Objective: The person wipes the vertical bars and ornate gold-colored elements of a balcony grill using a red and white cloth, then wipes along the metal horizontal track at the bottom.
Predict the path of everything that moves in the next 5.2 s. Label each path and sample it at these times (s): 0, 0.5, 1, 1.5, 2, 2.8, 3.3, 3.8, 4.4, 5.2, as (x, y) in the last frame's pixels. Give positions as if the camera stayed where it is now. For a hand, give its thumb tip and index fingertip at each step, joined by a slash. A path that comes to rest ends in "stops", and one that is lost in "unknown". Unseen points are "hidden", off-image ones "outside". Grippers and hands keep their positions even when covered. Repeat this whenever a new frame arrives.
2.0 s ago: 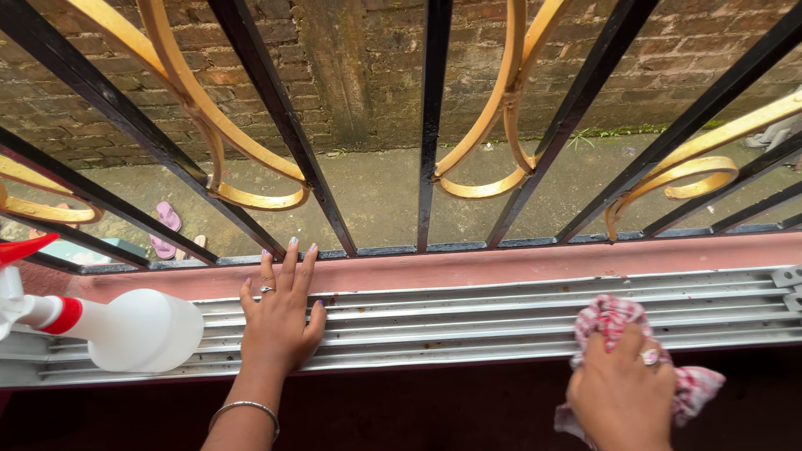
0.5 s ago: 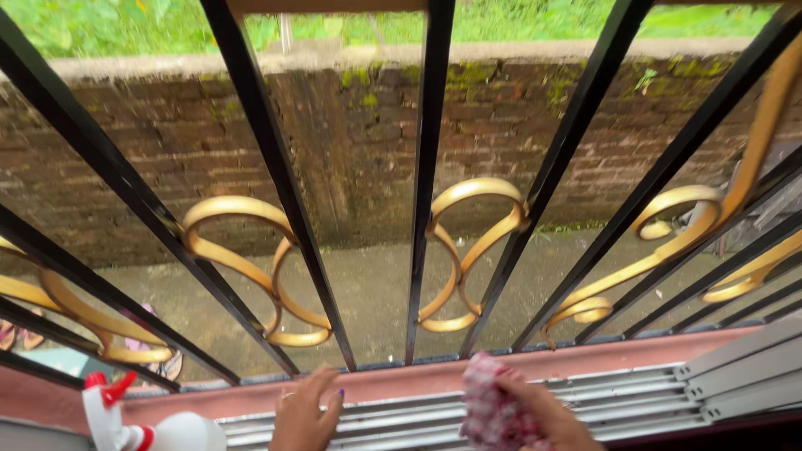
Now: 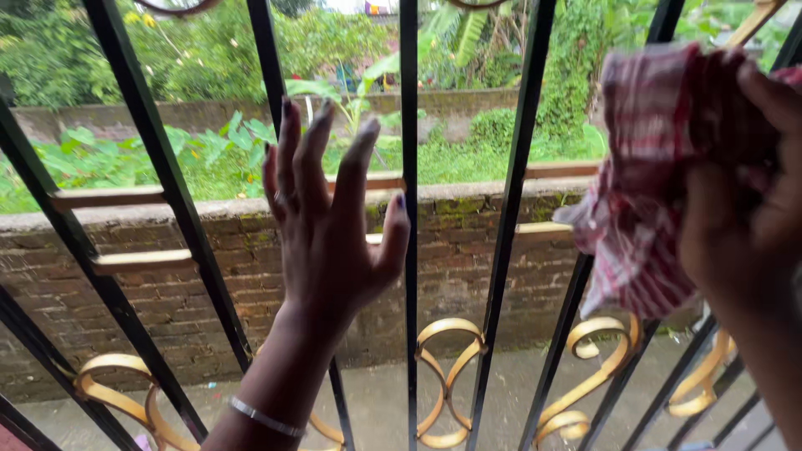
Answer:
red and white checked cloth: (652, 175) (547, 218) (515, 198) (496, 246) (486, 240) (595, 246) (508, 306) (518, 230) (516, 286) (518, 260)
left hand: (395, 195)/(369, 125) (383, 136)/(352, 132) (386, 147)/(360, 184) (388, 150)/(366, 183) (391, 149)/(371, 185) (392, 150)/(374, 184) (389, 153)/(371, 185) (392, 155)/(372, 186) (387, 153)/(370, 188) (386, 145)/(368, 186)
right hand: (695, 166)/(727, 97) (527, 254)/(516, 218) (480, 183)/(503, 111) (457, 164)/(502, 168) (459, 177)/(503, 147) (496, 216)/(529, 154) (505, 275)/(492, 213) (486, 248)/(497, 199) (485, 265)/(486, 201) (477, 331)/(485, 265)

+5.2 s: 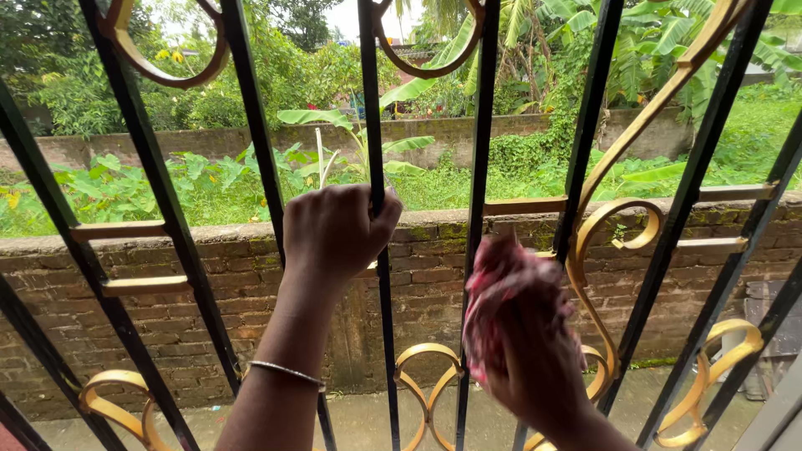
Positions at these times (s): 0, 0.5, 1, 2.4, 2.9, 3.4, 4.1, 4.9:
red and white checked cloth: (514, 294) (460, 231) (590, 229) (512, 196) (510, 78) (341, 295) (344, 230) (370, 250)
left hand: (391, 191)/(375, 226) (389, 197)/(371, 219) (386, 198)/(371, 229) (175, 144)/(162, 116) (170, 133)/(162, 124) (185, 138)/(173, 125) (196, 140)/(179, 125) (200, 139)/(188, 131)
right hand: (477, 362)/(483, 300) (428, 240)/(477, 160) (549, 233)/(618, 181) (457, 227)/(472, 193) (403, 197)/(413, 151) (335, 147)/(350, 82) (297, 260)/(290, 194) (351, 234)/(333, 184)

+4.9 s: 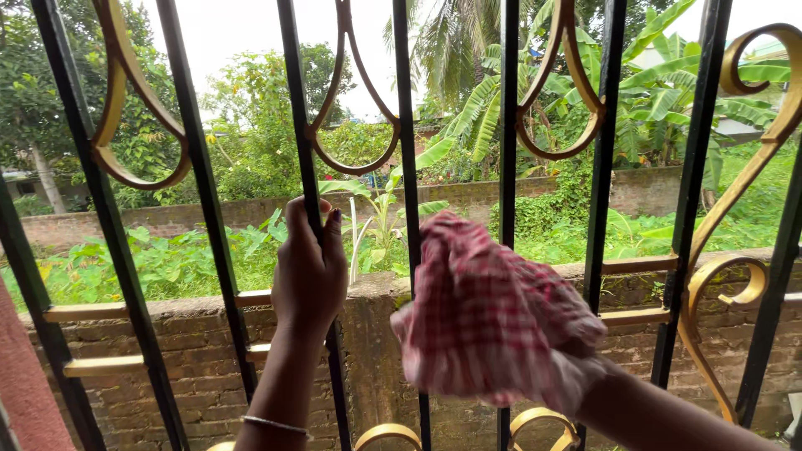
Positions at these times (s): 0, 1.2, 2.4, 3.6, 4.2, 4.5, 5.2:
red and white checked cloth: (489, 313) (480, 330) (463, 353) (628, 234) (695, 445) (634, 241) (591, 295)
right hand: (471, 299)/(447, 253) (475, 296)/(452, 277) (469, 316)/(460, 285) (568, 235)/(605, 192) (716, 415)/(652, 397) (644, 220)/(664, 140) (593, 328)/(574, 294)

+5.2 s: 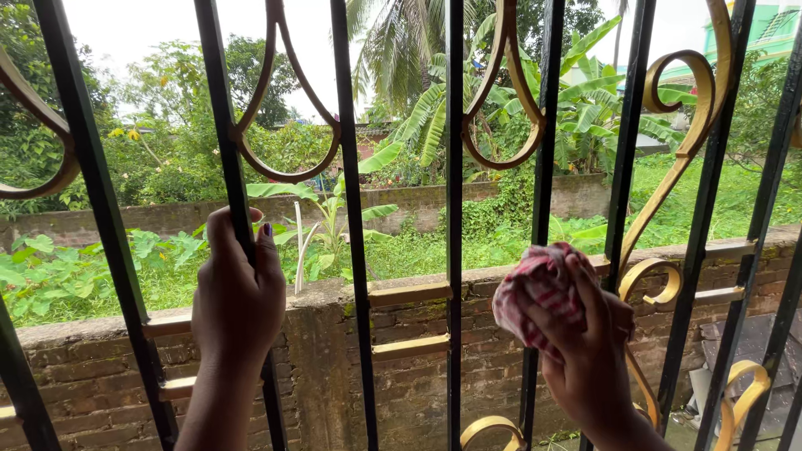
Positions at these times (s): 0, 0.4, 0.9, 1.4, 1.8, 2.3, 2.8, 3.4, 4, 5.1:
red and white checked cloth: (539, 298) (550, 181) (548, 188) (540, 204) (526, 276) (535, 237) (529, 184) (608, 295) (608, 249) (594, 246)
left hand: (262, 233)/(247, 218) (262, 236)/(247, 219) (264, 235)/(250, 220) (260, 231)/(245, 216) (262, 234)/(246, 218) (262, 238)/(247, 223) (260, 234)/(242, 217) (254, 238)/(235, 219) (259, 231)/(245, 217) (368, 257)/(380, 236)
right hand: (541, 330)/(523, 299) (569, 227)/(533, 187) (555, 233)/(531, 190) (533, 240)/(521, 196) (517, 318)/(519, 263) (526, 263)/(517, 231) (526, 222)/(518, 183) (598, 316)/(600, 284) (609, 267)/(616, 213) (589, 275)/(598, 222)

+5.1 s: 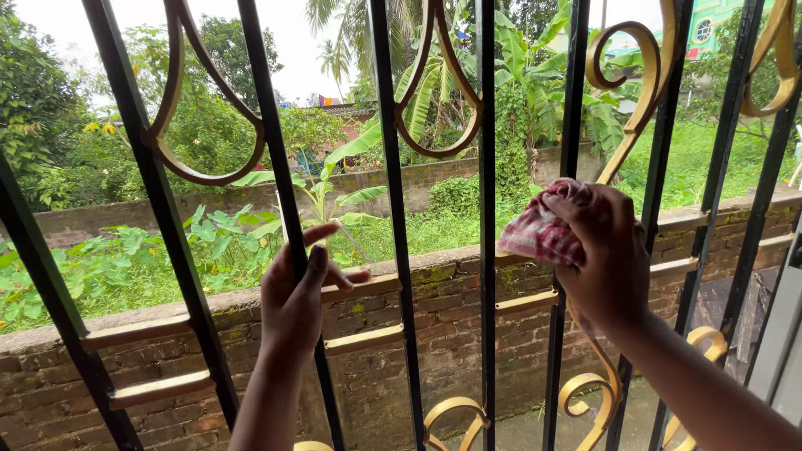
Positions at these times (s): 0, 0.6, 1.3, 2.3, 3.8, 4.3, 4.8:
red and white checked cloth: (551, 225) (546, 220) (548, 155) (536, 288) (501, 368) (486, 185) (483, 197)
left hand: (324, 247)/(336, 225) (319, 248)/(346, 254) (304, 251)/(318, 278) (308, 252)/(327, 267) (309, 253)/(327, 270) stops
right hand: (549, 253)/(552, 202) (553, 245)/(547, 192) (555, 192)/(541, 136) (547, 323)/(534, 278) (510, 400)/(489, 357) (479, 178)/(488, 139) (461, 236)/(491, 164)

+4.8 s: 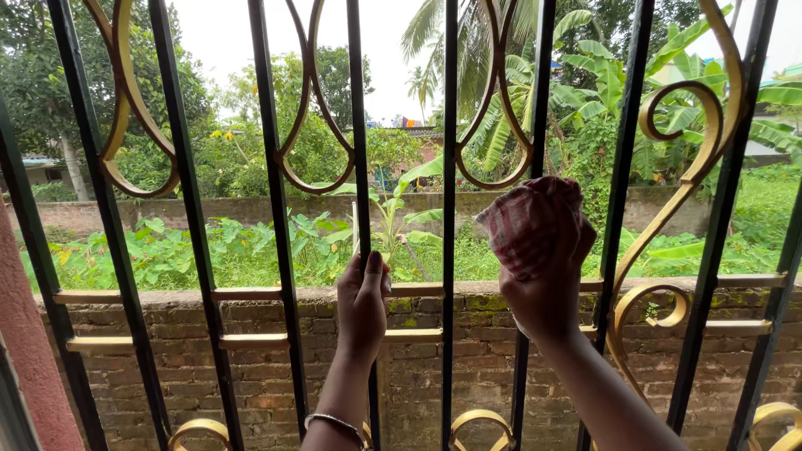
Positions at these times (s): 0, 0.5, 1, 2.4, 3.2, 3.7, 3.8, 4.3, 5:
red and white checked cloth: (533, 225) (532, 226) (529, 232) (438, 204) (371, 303) (371, 233) (370, 301) (398, 275) (400, 294)
left hand: (373, 255)/(385, 275) (371, 250)/(384, 269) (374, 253)/(385, 273) (314, 262)/(294, 253) (322, 254)/(312, 252) (319, 259)/(306, 254) (320, 258)/(306, 248) (312, 255)/(301, 247) (313, 255)/(304, 254)
right hand: (510, 259)/(541, 197) (515, 262)/(554, 194) (513, 263)/(540, 202) (428, 220)/(418, 171) (369, 345)/(371, 325) (365, 263)/(349, 230) (365, 304)/(345, 275) (403, 299)/(404, 256) (401, 316)/(415, 276)

